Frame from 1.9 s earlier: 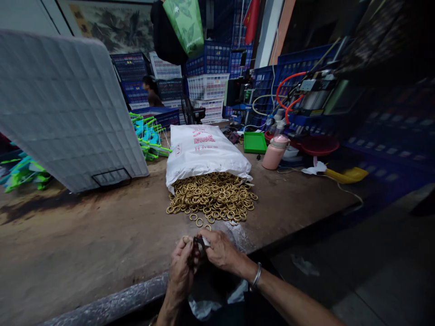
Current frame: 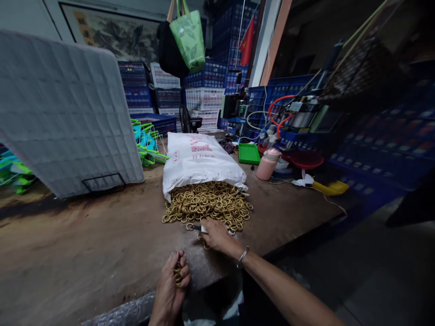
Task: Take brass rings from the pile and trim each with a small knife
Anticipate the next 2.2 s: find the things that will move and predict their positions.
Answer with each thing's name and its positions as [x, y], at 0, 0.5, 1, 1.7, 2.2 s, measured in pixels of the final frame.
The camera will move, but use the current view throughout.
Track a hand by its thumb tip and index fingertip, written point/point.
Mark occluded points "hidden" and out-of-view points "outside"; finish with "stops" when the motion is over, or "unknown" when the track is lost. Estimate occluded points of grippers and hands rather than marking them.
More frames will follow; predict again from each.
small knife with white-wrapped handle: [200, 228] [195, 235] [198, 240] [200, 238] [198, 250]
brass ring: [206, 244] [199, 245] [192, 245] [192, 249] [193, 245]
left hand: [181, 249]/[183, 254] [187, 248]/[186, 246] [193, 250]/[190, 250] [191, 248]/[192, 257] [191, 248]/[191, 252]
right hand: [205, 233]/[202, 229] [203, 241]/[197, 233] [193, 245]/[194, 250] [195, 240]/[196, 247] [203, 254]/[195, 251]

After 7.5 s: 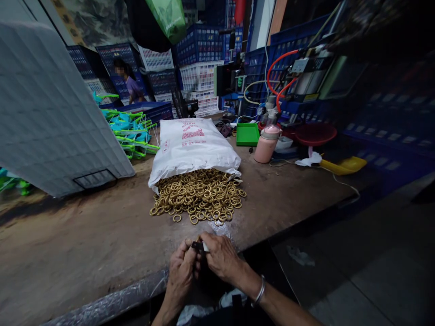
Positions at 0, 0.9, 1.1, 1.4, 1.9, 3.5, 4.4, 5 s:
small knife with white-wrapped handle: [203, 246] [198, 222] [199, 221] [204, 229] [201, 228] [195, 242] [218, 225] [230, 211]
brass ring: hidden hidden hidden [195, 232] [188, 239] [187, 239] hidden hidden
left hand: [198, 243]/[198, 247] [184, 246]/[190, 247] [180, 245]/[185, 252] [183, 237]/[185, 234] [187, 240]/[188, 242] [187, 244]/[188, 253] unknown
right hand: [210, 252]/[201, 246] [205, 224]/[200, 219] [205, 223]/[201, 221] [195, 228]/[197, 234] [190, 232]/[194, 240] [203, 246]/[194, 240] [217, 226]/[217, 228] [224, 215]/[230, 202]

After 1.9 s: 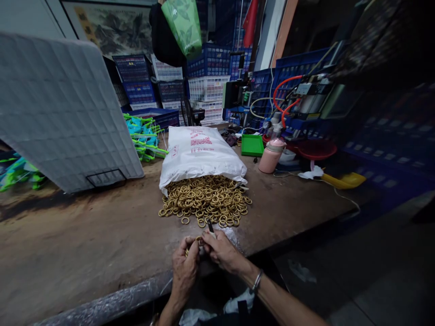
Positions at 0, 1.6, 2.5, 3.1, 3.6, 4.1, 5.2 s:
small knife with white-wrapped handle: [211, 230] [204, 244] [225, 229] [236, 217] [220, 217] [237, 198] [206, 186]
pile of brass rings: [205, 200] [205, 200] [205, 200] [205, 200] [203, 202] [205, 203] [203, 215]
left hand: [199, 240]/[199, 243] [200, 243]/[200, 253] unknown
right hand: [202, 233]/[205, 241] [212, 248]/[203, 242] [224, 230]/[224, 232] [231, 220]/[237, 208] [221, 221]/[219, 213] [236, 198]/[235, 193] [204, 187]/[203, 183]

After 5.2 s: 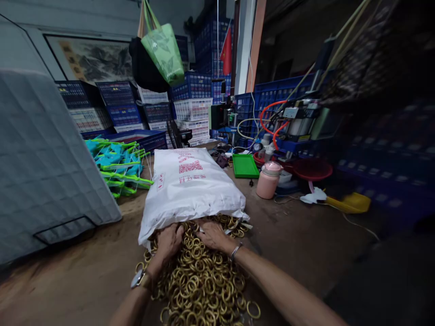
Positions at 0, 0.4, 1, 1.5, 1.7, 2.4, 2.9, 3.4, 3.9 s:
small knife with white-wrapped handle: [200, 230] [199, 242] [208, 257] [243, 256] [273, 284] [267, 316] outside outside outside
pile of brass rings: [200, 276] [200, 292] [199, 304] [201, 303] [200, 325] [203, 321] stops
left hand: [180, 228]/[181, 227] [184, 246]/[187, 236] [193, 276]/[192, 256] [193, 282]/[195, 270] outside outside outside outside outside
right hand: [198, 232]/[196, 224] [203, 245]/[193, 232] [212, 253]/[214, 255] [246, 262]/[244, 261] [273, 290]/[270, 291] [270, 320]/[266, 317] outside outside outside

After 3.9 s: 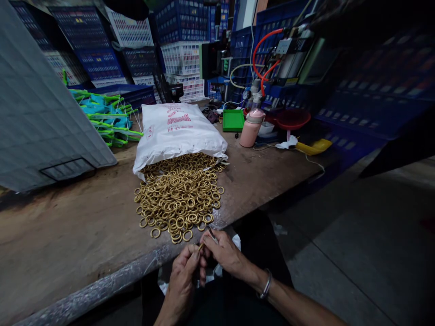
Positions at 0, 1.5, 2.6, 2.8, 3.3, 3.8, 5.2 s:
small knife with white-wrapped handle: [213, 235] [211, 228] [207, 234] [208, 235] [207, 241] [204, 251] [204, 244]
brass ring: [200, 247] [200, 258] hidden hidden hidden hidden hidden
left hand: [200, 250]/[202, 257] [202, 256]/[201, 261] [197, 246]/[198, 247] [198, 247]/[199, 251] [196, 249]/[196, 255] [197, 252]/[196, 260] [196, 244]/[199, 248]
right hand: [204, 236]/[203, 247] [218, 231]/[209, 218] [198, 235]/[201, 246] [198, 237]/[201, 245] [204, 244]/[201, 247] [212, 258]/[203, 252] [203, 243]/[200, 241]

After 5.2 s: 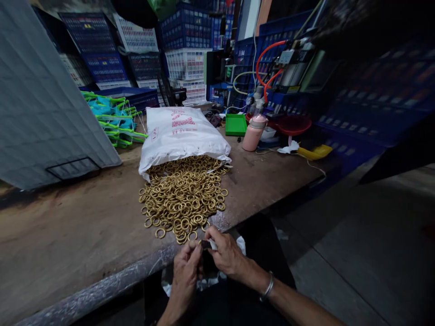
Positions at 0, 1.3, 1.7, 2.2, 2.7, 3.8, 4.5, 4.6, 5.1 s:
small knife with white-wrapped handle: [209, 244] [209, 252] [209, 254] [217, 253] [207, 223] [216, 220] [223, 216] [224, 217] [221, 220]
brass ring: [200, 244] [202, 248] [202, 249] [209, 273] [190, 292] hidden hidden hidden hidden
brass ring: hidden hidden hidden hidden hidden hidden [214, 221] [212, 223] [208, 231]
left hand: [203, 244]/[204, 248] [201, 250]/[200, 256] [202, 254]/[201, 265] [206, 271]/[209, 288] [199, 260]/[201, 258] [211, 236]/[210, 237] [212, 232]/[210, 233] [210, 230]/[207, 227] [208, 232]/[210, 233]
right hand: [208, 244]/[206, 242] [215, 258]/[208, 256] [216, 259]/[207, 255] [222, 259]/[215, 254] [207, 227]/[209, 222] [215, 223]/[215, 219] [217, 219]/[217, 221] [215, 221]/[217, 224] [209, 224]/[211, 230]

